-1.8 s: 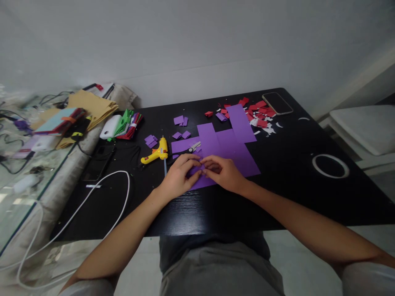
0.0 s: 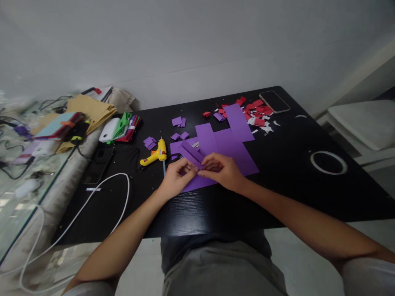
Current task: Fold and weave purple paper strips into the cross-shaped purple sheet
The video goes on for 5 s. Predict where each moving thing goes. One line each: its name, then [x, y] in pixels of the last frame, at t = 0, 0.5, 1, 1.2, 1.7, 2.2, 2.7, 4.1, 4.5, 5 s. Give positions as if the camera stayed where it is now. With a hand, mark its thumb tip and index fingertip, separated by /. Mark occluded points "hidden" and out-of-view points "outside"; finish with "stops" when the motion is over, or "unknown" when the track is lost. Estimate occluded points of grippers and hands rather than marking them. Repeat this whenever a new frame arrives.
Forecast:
folded purple paper strip: [193, 155] [193, 156] [193, 154] [193, 154] [194, 154] [195, 156] [198, 159] [197, 155] [203, 155] [203, 155]
right hand: [198, 174]/[202, 166] [199, 168]/[201, 167] [200, 170]/[201, 166] [200, 171]/[201, 167] [202, 169]/[201, 168] [201, 171]/[200, 169] [200, 167]/[204, 155] [202, 163]/[209, 160] [201, 168]/[205, 168] [200, 168]/[204, 168]

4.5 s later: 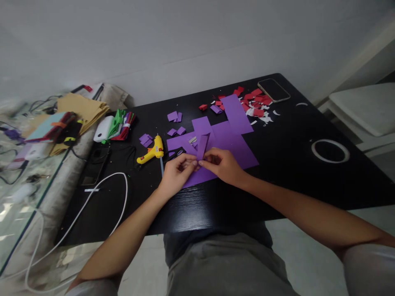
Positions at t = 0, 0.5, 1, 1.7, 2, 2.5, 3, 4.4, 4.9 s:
folded purple paper strip: [201, 150] [201, 150] [198, 149] [198, 153] [198, 156] [199, 158] [200, 158] [204, 156] [202, 155]
right hand: [199, 163]/[203, 163] [198, 163]/[202, 163] [201, 161]/[198, 160] [199, 161]/[206, 151] [199, 161]/[204, 152] stops

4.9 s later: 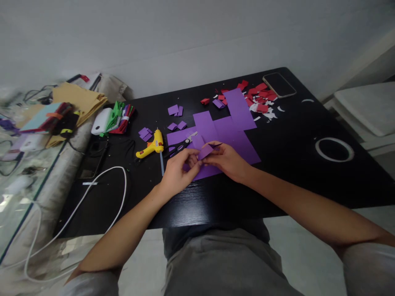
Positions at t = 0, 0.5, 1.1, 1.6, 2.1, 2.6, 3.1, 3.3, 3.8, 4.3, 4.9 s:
folded purple paper strip: [203, 150] [199, 150] [202, 149] [203, 151] [199, 152] [196, 148] [196, 149] [196, 148] [197, 148] [199, 148] [194, 147]
left hand: [200, 163]/[200, 155] [194, 158]/[194, 152] [197, 162]/[198, 154] [196, 159]/[196, 153] [196, 160]/[195, 153] [201, 158]/[194, 156] [196, 155]/[193, 152] [196, 154]/[193, 153] [196, 159]/[193, 155] [194, 159]/[195, 154] [200, 155]/[192, 156]
right hand: [202, 161]/[203, 149] [199, 156]/[202, 150] [201, 155]/[204, 155] [211, 158]/[210, 158] [204, 161]/[202, 155] [199, 159]/[201, 153] [198, 159]/[201, 155] [198, 158]/[201, 155] [197, 161]/[201, 148] [206, 157]/[204, 156] [200, 159]/[200, 146]

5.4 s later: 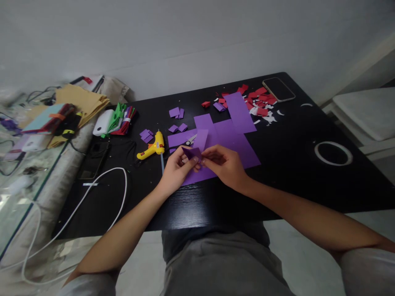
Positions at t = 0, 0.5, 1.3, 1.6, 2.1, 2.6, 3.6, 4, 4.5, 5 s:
right hand: [201, 160]/[202, 156] [201, 159]/[199, 158] [200, 160]/[201, 157] [197, 168]/[196, 156] [200, 161]/[200, 160] [199, 162]/[198, 159] stops

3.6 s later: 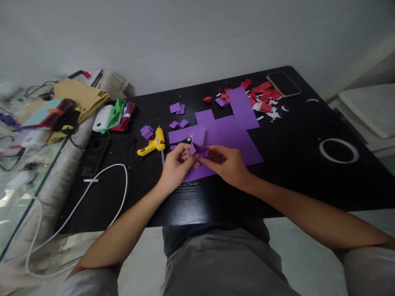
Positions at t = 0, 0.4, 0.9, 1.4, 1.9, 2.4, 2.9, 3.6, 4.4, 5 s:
folded purple paper strip: [197, 146] [198, 147] [197, 148] [197, 148] [200, 147] [207, 152] [207, 151] [198, 144] [197, 142] [200, 150]
left hand: [202, 156]/[196, 153] [203, 156]/[194, 153] [202, 156]/[195, 152] [201, 157]/[196, 151] [201, 158]/[197, 153] [200, 162]/[203, 152] [200, 162]/[205, 151] [203, 157]/[193, 152] [198, 154]/[192, 147] [195, 155]/[197, 149]
right hand: [201, 161]/[198, 152] [201, 160]/[198, 151] [201, 161]/[198, 152] [202, 161]/[197, 151] [201, 158]/[201, 155] [207, 156]/[206, 150] [206, 154]/[206, 152] [200, 161]/[201, 149] [204, 158]/[204, 148] [212, 148]/[205, 145]

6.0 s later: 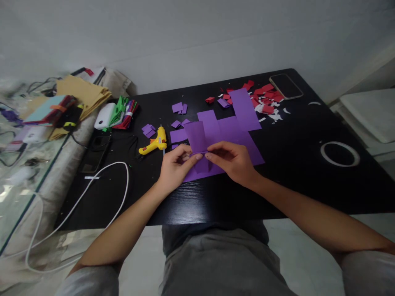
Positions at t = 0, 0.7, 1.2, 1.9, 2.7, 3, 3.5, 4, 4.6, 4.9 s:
folded purple paper strip: [199, 148] [193, 161] [191, 164] [195, 163] [201, 151] [201, 150] [201, 150] [200, 161] [201, 151] [206, 154]
left hand: [203, 157]/[197, 156] [203, 161]/[200, 155] [201, 164]/[203, 159] [201, 159]/[200, 158] [204, 157]/[197, 156] [203, 158]/[196, 155] [202, 156]/[195, 155] [192, 154]/[196, 156] [204, 159]/[198, 160] [207, 164]/[206, 158]
right hand: [205, 156]/[206, 152] [204, 161]/[207, 154] [207, 160]/[208, 149] [206, 157]/[204, 150] [204, 157]/[206, 152] [203, 159]/[206, 153] [203, 158]/[206, 154] [207, 148]/[203, 153] [204, 160]/[203, 151] [207, 154]/[208, 147]

